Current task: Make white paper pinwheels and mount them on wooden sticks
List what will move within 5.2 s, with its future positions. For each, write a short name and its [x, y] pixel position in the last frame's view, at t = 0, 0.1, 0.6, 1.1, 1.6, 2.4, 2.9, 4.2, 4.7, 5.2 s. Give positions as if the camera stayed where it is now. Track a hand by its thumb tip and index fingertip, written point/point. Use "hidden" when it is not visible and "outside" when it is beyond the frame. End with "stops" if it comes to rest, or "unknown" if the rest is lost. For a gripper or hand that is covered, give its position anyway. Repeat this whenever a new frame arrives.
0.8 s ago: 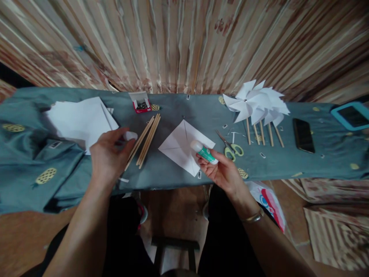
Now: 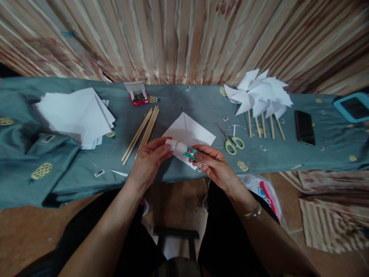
green and white glue stick: [189, 152] [189, 153] [187, 156] [184, 163] [154, 144] [115, 141] stops
white glue stick cap: [171, 145] [171, 145] [175, 150] [170, 161] [136, 152] [102, 153] stops
left hand: [173, 146]/[170, 140] [173, 146]/[170, 139] [177, 152]/[173, 142] [180, 169]/[179, 157] [151, 152]/[147, 143] [117, 146]/[108, 138] [180, 163]/[185, 155] [182, 151]/[182, 154] stops
right hand: [195, 156]/[193, 149] [195, 156]/[193, 149] [190, 158]/[189, 151] [187, 164]/[183, 157] [191, 156]/[185, 149] [210, 147]/[206, 144] [204, 154]/[195, 150] [198, 152]/[195, 151] [198, 154]/[190, 143] [197, 154]/[187, 143]

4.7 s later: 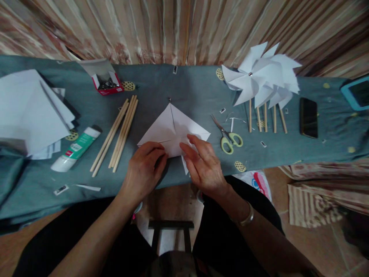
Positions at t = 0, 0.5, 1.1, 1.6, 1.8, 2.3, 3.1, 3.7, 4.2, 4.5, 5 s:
white pinwheel paper with diagonal cuts: [175, 136] [175, 136] [175, 136] [175, 137] [175, 137] [174, 137] [175, 136] [175, 139] [172, 147] stops
left hand: [166, 155]/[167, 157] [166, 155]/[167, 157] [166, 155]/[166, 157] [166, 154]/[166, 158] [166, 155]/[166, 158] [166, 155]/[166, 158] [169, 157]/[169, 150] [167, 158]/[173, 152] [172, 173]/[177, 167] [177, 175]/[179, 170] [171, 179]/[172, 177]
right hand: [188, 158]/[178, 145] [187, 158]/[175, 146] [185, 157]/[176, 147] [185, 158]/[175, 148] [184, 157]/[175, 147] [184, 155]/[174, 144] [183, 151]/[171, 143] [201, 139]/[194, 122] [201, 157]/[193, 142] [200, 158]/[191, 145] [203, 167]/[187, 159]

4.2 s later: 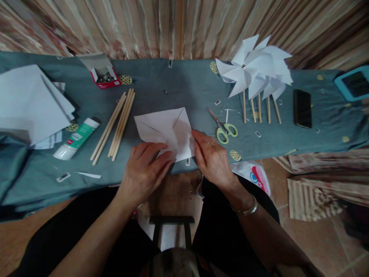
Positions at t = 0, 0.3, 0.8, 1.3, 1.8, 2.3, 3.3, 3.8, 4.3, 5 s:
left hand: [168, 161]/[173, 154] [173, 163]/[175, 159] [167, 166]/[169, 164] [170, 169]/[169, 165] [170, 168]/[174, 160] [169, 167]/[174, 158] [169, 166]/[175, 159] stops
right hand: [196, 145]/[188, 131] [195, 145]/[187, 135] [198, 155]/[182, 148] [181, 150]/[176, 149] [176, 147]/[174, 148] [178, 146]/[175, 148] [175, 149]/[166, 145] [176, 148]/[166, 141] stops

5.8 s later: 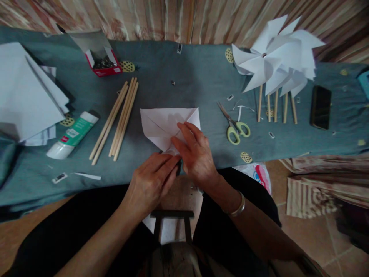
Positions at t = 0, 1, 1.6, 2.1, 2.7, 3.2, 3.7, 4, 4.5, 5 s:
white pinwheel paper with diagonal cuts: [171, 134] [170, 138] [173, 139] [173, 137] [174, 148] [174, 143] [170, 137] [169, 137] [171, 140] [172, 144]
left hand: [175, 168]/[181, 160] [158, 154]/[164, 147] [165, 153]/[169, 144] [191, 181]/[199, 171] [187, 187]/[189, 174] [178, 180]/[186, 171] [159, 169]/[167, 163] [172, 165]/[177, 160] [169, 167]/[172, 163] [167, 174]/[172, 169]
right hand: [179, 148]/[173, 140] [180, 149]/[163, 140] [204, 126]/[198, 108] [192, 115]/[184, 100] [203, 129]/[200, 116] [207, 138]/[203, 126] [203, 158]/[189, 147] [198, 162]/[185, 152] [204, 161]/[189, 152] [184, 165]/[181, 165]

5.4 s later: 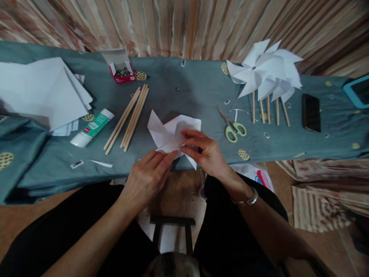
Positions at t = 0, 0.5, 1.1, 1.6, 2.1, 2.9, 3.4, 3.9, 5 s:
right hand: [182, 149]/[179, 149] [178, 145]/[177, 148] [179, 144]/[177, 147] [178, 143]/[177, 146] [178, 143]/[177, 146] [178, 143]/[173, 142] [181, 151]/[168, 142] stops

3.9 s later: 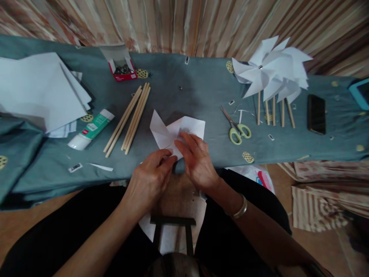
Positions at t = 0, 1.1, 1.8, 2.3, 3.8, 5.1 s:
white pinwheel paper with diagonal cuts: [175, 136] [175, 135] [177, 139] [180, 143] [178, 140] [174, 136]
left hand: [172, 164]/[177, 158] [172, 164]/[177, 158] [166, 160]/[173, 152] [157, 151]/[171, 144] [176, 166]/[179, 162] [174, 166]/[180, 155]
right hand: [183, 154]/[174, 143] [182, 155]/[172, 143] [201, 128]/[197, 112] [207, 140]/[205, 127] [203, 160]/[193, 152] [188, 143]/[178, 138]

